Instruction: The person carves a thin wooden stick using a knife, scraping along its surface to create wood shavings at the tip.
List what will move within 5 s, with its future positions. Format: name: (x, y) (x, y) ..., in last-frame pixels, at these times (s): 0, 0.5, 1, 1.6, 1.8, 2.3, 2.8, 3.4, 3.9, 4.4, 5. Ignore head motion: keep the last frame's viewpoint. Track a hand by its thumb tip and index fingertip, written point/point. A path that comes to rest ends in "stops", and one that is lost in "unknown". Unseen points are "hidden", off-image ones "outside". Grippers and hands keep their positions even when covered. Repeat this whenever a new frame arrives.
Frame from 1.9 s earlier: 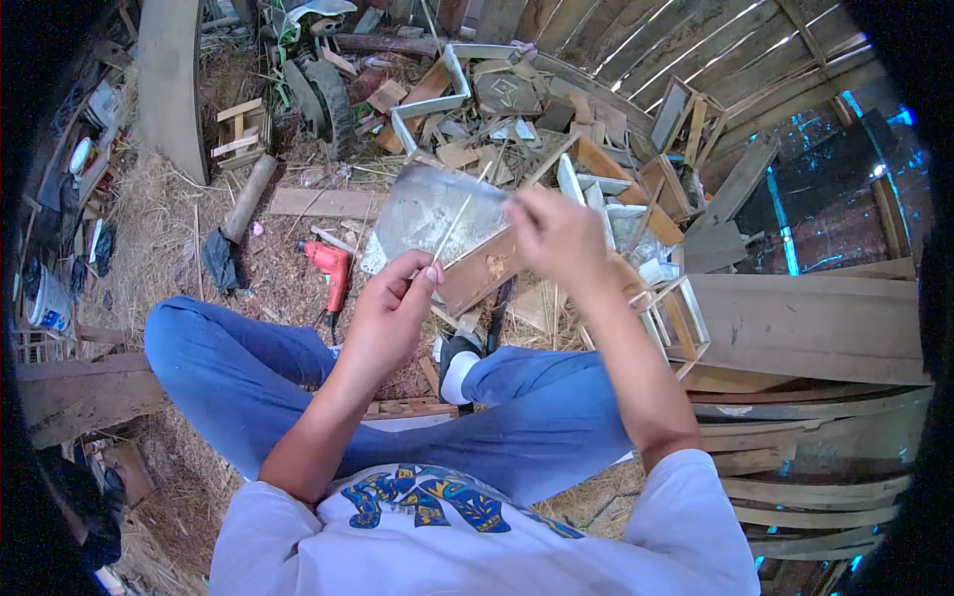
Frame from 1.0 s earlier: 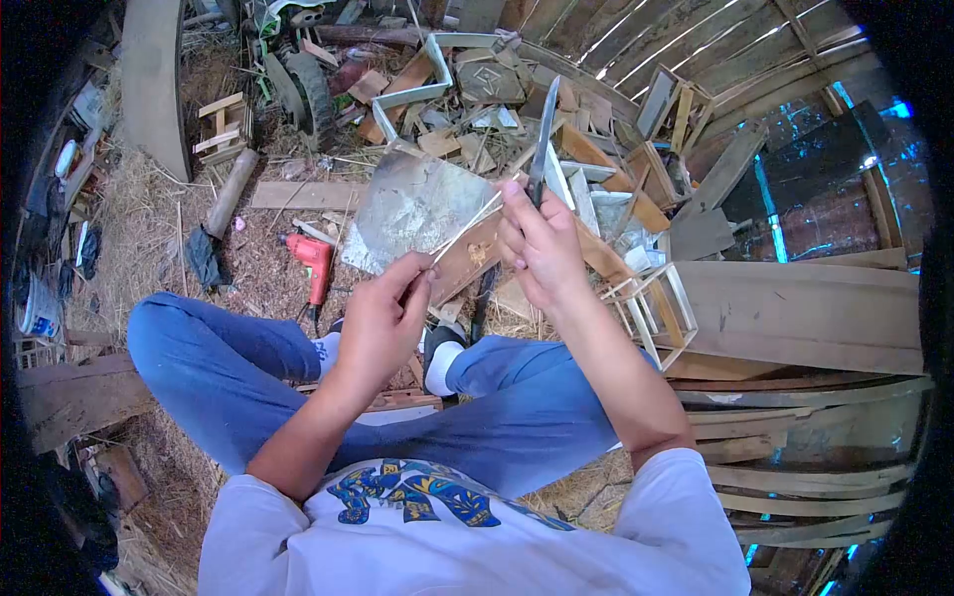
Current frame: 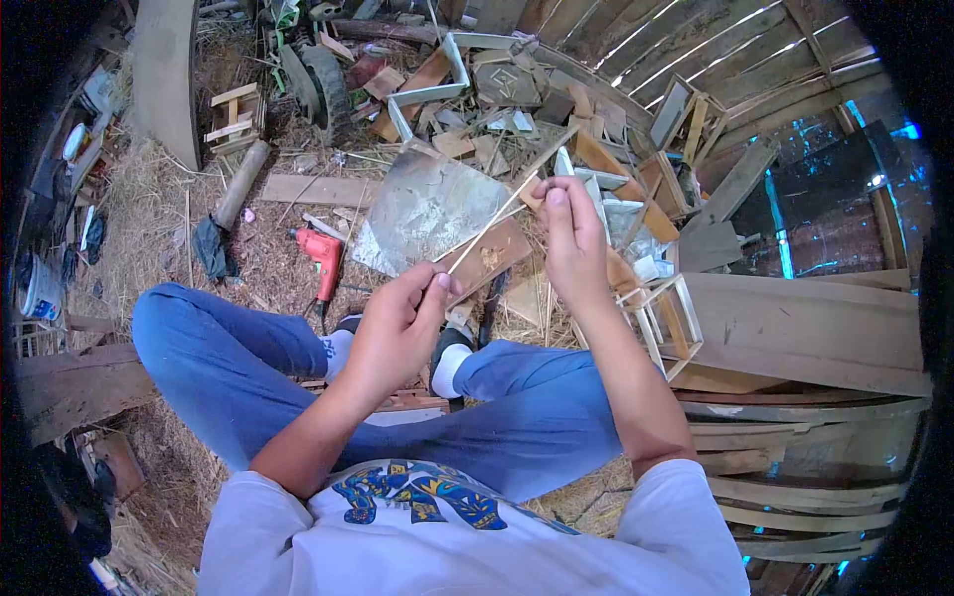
thin wooden stick: (477, 238) (463, 221) (465, 221) (449, 230) (461, 229) (466, 225) (451, 226) (455, 230) (471, 232) (493, 267) (476, 272)
knife with dark handle: (549, 182) (444, 258) (447, 257) (474, 222) (458, 257) (477, 230) (510, 183) (506, 186) (546, 167) (582, 164) (537, 221)
left hand: (445, 279)/(457, 293) (433, 274)/(444, 291) (436, 273)/(448, 295) (429, 270)/(441, 289) (437, 276)/(448, 297) (432, 274)/(440, 297) (430, 260)/(440, 262) (429, 269)/(442, 273) (439, 272)/(452, 283) (469, 292)/(477, 307) (467, 290)/(479, 303)
right hand: (550, 190)/(537, 196) (468, 259)/(480, 246) (474, 260)/(480, 247) (484, 243)/(492, 228) (495, 244)/(502, 233) (502, 240)/(504, 231) (523, 200)/(530, 198) (520, 201)/(527, 199) (536, 178)/(535, 191) (559, 192)/(549, 200) (520, 234)/(514, 236)

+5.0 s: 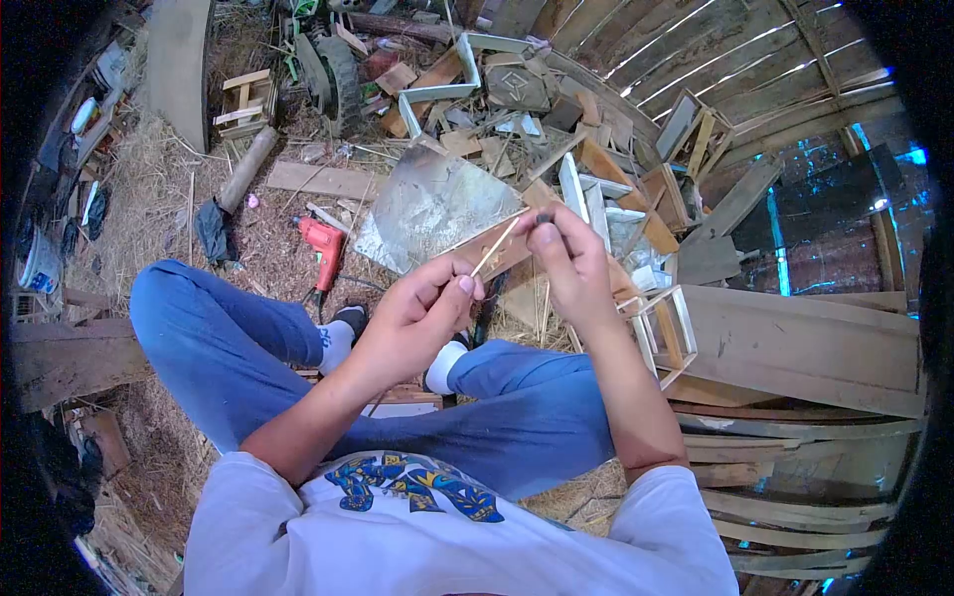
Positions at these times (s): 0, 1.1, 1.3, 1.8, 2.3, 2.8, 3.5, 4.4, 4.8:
thin wooden stick: (481, 264) (460, 255) (454, 240) (468, 237) (447, 236) (455, 243) (450, 242) (467, 233) (454, 246)
knife with dark handle: (544, 218) (492, 233) (519, 190) (475, 251) (488, 216) (479, 231) (503, 207) (475, 248) (484, 231)
left hand: (472, 280)/(482, 295) (449, 280)/(459, 276) (436, 268)/(447, 269) (450, 275)/(457, 271) (437, 264)/(444, 264) (444, 269)/(451, 269) (443, 266)/(453, 272) stops
right hand: (527, 229)/(521, 232) (496, 257)/(527, 264) (534, 211)/(552, 226) (485, 258)/(517, 262) (504, 232)/(527, 242) (489, 250)/(516, 254) (513, 227)/(533, 240) (493, 259)/(522, 269) (493, 246)/(520, 255)

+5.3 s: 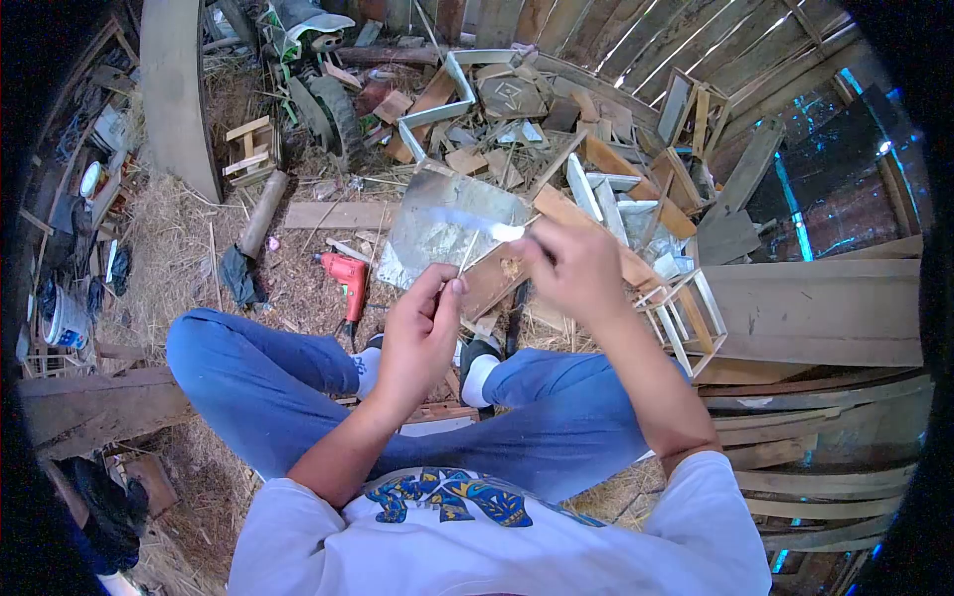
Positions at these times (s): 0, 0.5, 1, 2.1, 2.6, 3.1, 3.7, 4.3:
thin wooden stick: (464, 264) (464, 253) (464, 265) (456, 263) (449, 260) (448, 257) (450, 246) (271, 334)
knife with dark handle: (501, 231) (480, 263) (490, 254) (475, 258) (477, 242) (473, 250) (500, 222) (379, 242)
left hand: (456, 286)/(464, 289) (457, 283)/(463, 288) (459, 280)/(470, 286) (449, 276)/(463, 284) (445, 270)/(458, 278) (442, 272)/(457, 288) (443, 261)/(457, 283) (265, 354)/(284, 380)
right hand: (504, 256)/(530, 260) (490, 272)/(516, 272) (493, 265)/(521, 269) (482, 269)/(513, 269) (484, 254)/(513, 254) (484, 254)/(517, 258) (507, 229)/(530, 232) (388, 272)/(427, 279)

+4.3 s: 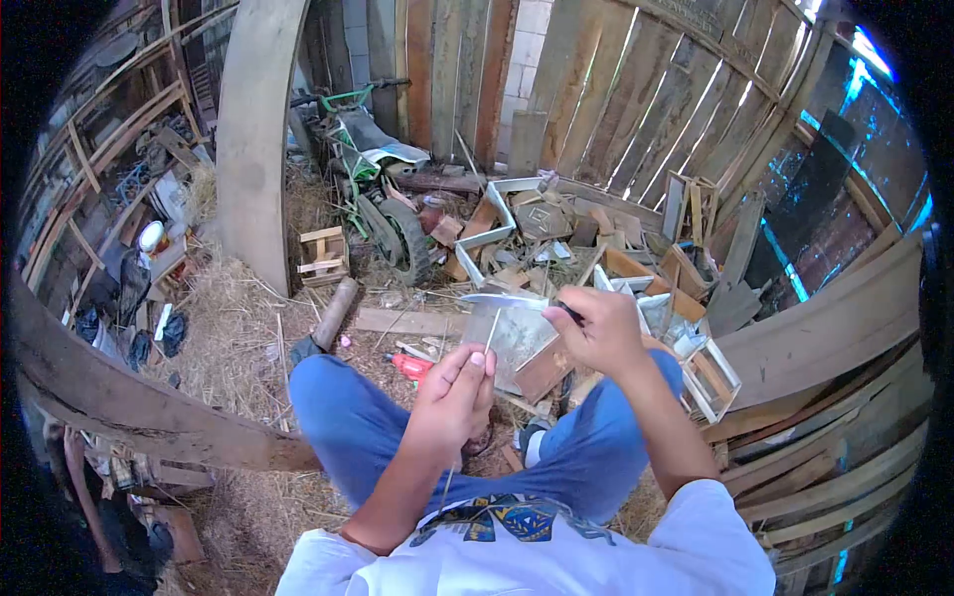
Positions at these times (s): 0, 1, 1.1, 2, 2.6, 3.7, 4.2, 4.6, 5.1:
thin wooden stick: (489, 343) (442, 414) (440, 420) (413, 295) (443, 298) (466, 314) (484, 312) (508, 307) (541, 299)
knife with dark handle: (537, 304) (537, 364) (497, 401) (431, 306) (481, 269) (529, 242) (514, 280) (539, 292) (572, 299)
left hand: (481, 355)/(493, 369) (432, 427)/(449, 441) (428, 430)/(446, 442) (404, 319)/(421, 326) (438, 304)/(449, 317) (462, 324)/(474, 331) (479, 322)/(487, 328) (499, 315)/(508, 319) (534, 310)/(540, 316)
right hand: (543, 318)/(559, 322) (536, 391)/(556, 385) (505, 417)/(533, 409) (443, 310)/(481, 307) (492, 275)/(522, 281) (524, 269)/(549, 281) (508, 314)/(533, 310) (536, 311)/(565, 311) (572, 308)/(592, 318)

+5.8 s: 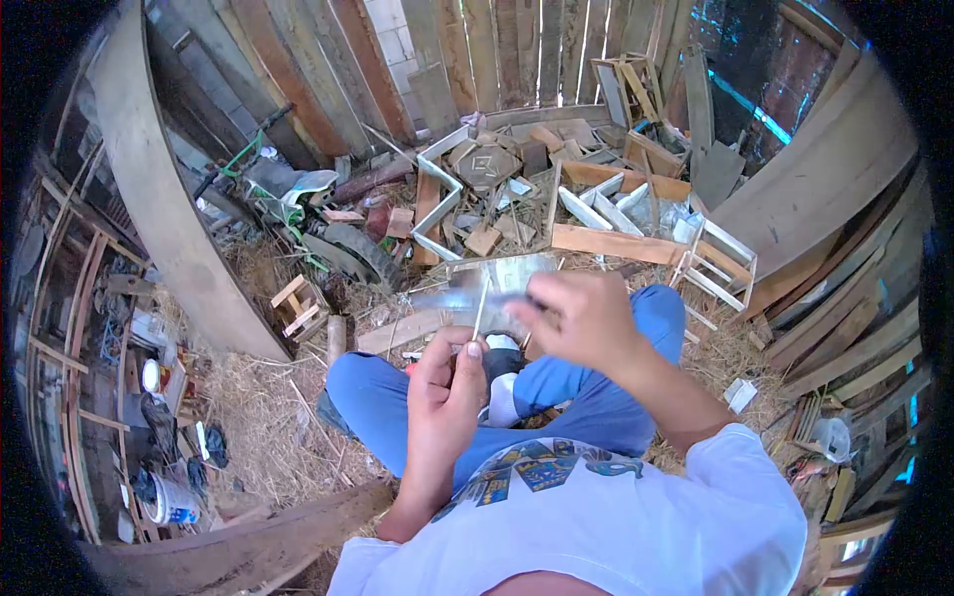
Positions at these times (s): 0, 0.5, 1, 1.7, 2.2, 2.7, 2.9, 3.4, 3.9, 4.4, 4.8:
thin wooden stick: (477, 326) (498, 308) (513, 328) (509, 315) (541, 327) (549, 327) (550, 322) (538, 328) (542, 332) (546, 326) (540, 323)
knife with dark handle: (504, 299) (516, 318) (549, 288) (555, 262) (588, 227) (616, 219) (618, 219) (592, 252) (588, 252) (570, 271) (555, 308)
left hand: (475, 344)/(485, 346) (491, 337)/(500, 337) (508, 346)/(522, 349) (504, 332)/(511, 333) (527, 350)/(535, 353) (531, 362)/(543, 364) (533, 360)/(540, 362) (523, 362)/(528, 357) (527, 367)/(533, 365) (529, 367)/(538, 370) (522, 365)/(531, 365)
right hand: (507, 316)/(540, 309) (519, 327)/(557, 320) (549, 305)/(581, 300) (546, 271)/(545, 282) (560, 257)/(557, 266) (592, 239)/(583, 245) (611, 245)/(599, 244) (596, 277)/(586, 274) (594, 283)/(592, 287) (582, 292)/(600, 308) (560, 325)/(582, 333)

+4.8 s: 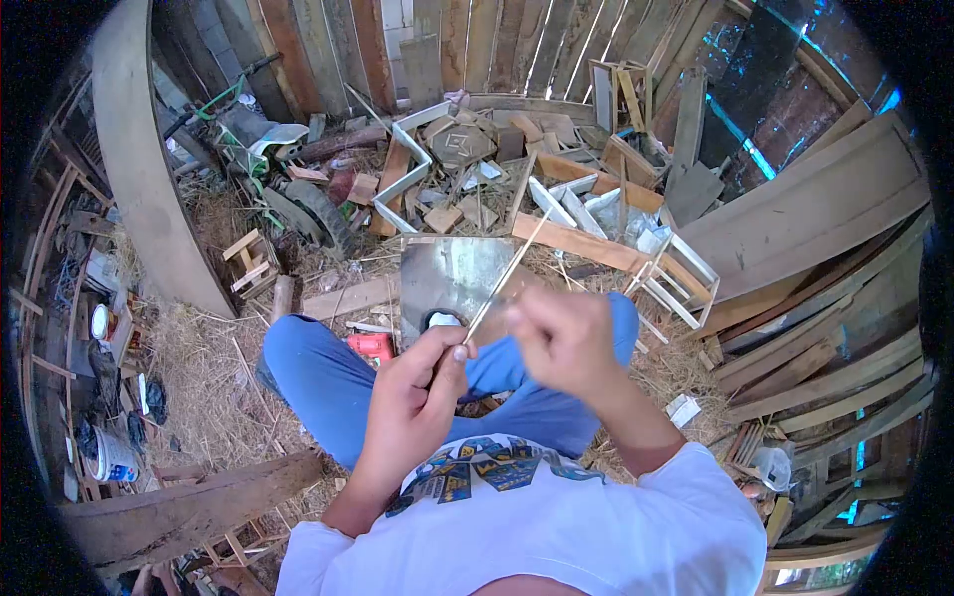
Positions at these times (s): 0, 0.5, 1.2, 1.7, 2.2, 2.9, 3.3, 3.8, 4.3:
thin wooden stick: (486, 308) (489, 312) (477, 307) (470, 305) (466, 311) (468, 306) (475, 315) stops
knife with dark handle: (504, 295) (518, 277) (498, 301) (496, 298) (493, 291) (457, 340) (519, 254) (510, 259) (523, 259)
left hand: (461, 351)/(471, 352) (464, 354)/(475, 358) (455, 349)/(464, 345) (452, 348)/(465, 362) (446, 355)/(457, 372) (442, 353)/(453, 365) (454, 362)/(467, 378) (454, 364)/(467, 384) (459, 357)/(473, 384)
right hand: (508, 314)/(530, 326) (527, 287)/(547, 302) (506, 311)/(527, 324) (503, 307)/(527, 319) (499, 316)/(521, 326) (497, 329)/(512, 338) (517, 299)/(537, 311) (520, 298)/(540, 312) (527, 279)/(550, 298)

